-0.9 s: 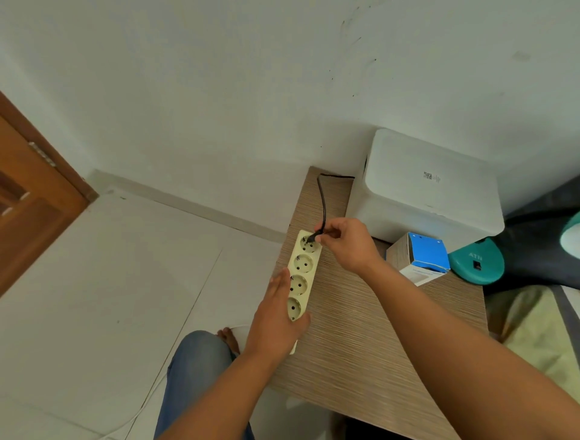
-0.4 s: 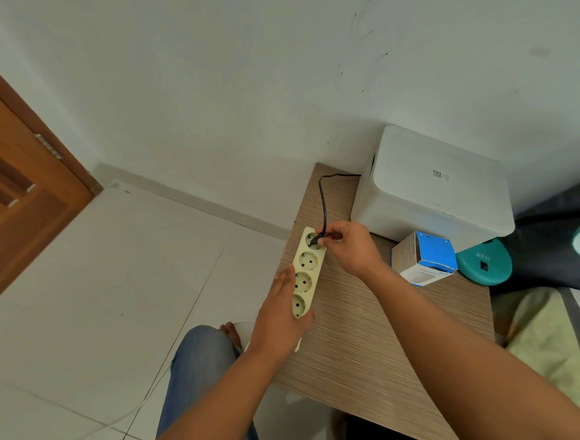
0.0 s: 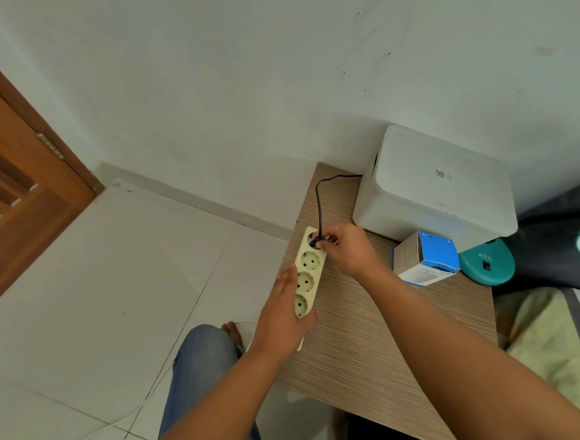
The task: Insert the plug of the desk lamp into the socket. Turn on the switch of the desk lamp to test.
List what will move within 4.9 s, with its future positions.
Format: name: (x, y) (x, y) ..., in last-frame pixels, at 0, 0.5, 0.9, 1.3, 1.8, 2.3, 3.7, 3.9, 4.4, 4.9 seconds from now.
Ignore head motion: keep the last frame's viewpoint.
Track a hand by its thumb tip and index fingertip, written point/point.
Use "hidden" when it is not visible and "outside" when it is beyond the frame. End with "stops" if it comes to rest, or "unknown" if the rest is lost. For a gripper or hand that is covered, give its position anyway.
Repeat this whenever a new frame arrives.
left hand: (316, 304)/(291, 260) (319, 308)/(292, 260) (381, 338)/(355, 276) (472, 367)/(460, 311) (482, 309)/(478, 267) (475, 303)/(472, 264) stops
right hand: (320, 242)/(315, 236) (328, 252)/(318, 234) (406, 325)/(408, 303) (498, 366)/(503, 344) (498, 304)/(507, 284) (481, 290)/(492, 267) (480, 290)/(491, 268) (480, 289)/(491, 268) (479, 289)/(493, 266) (478, 288)/(492, 261)

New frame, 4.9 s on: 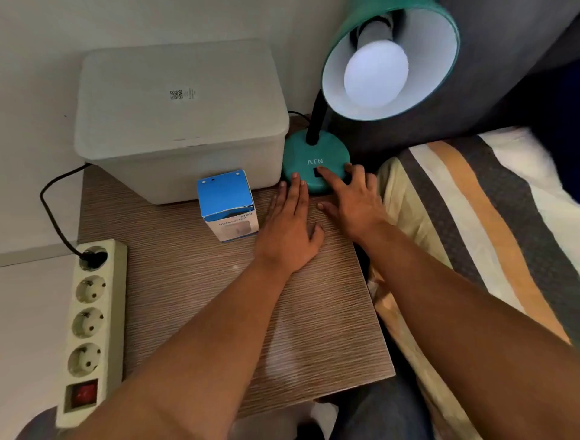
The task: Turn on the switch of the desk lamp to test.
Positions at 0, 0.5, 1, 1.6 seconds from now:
left hand: (319, 222)/(301, 180) (309, 244)/(297, 204) (229, 282)/(208, 246) (228, 247)/(213, 207)
right hand: (320, 201)/(321, 163) (319, 225)/(331, 177) (256, 247)/(276, 204) (239, 243)/(231, 212)

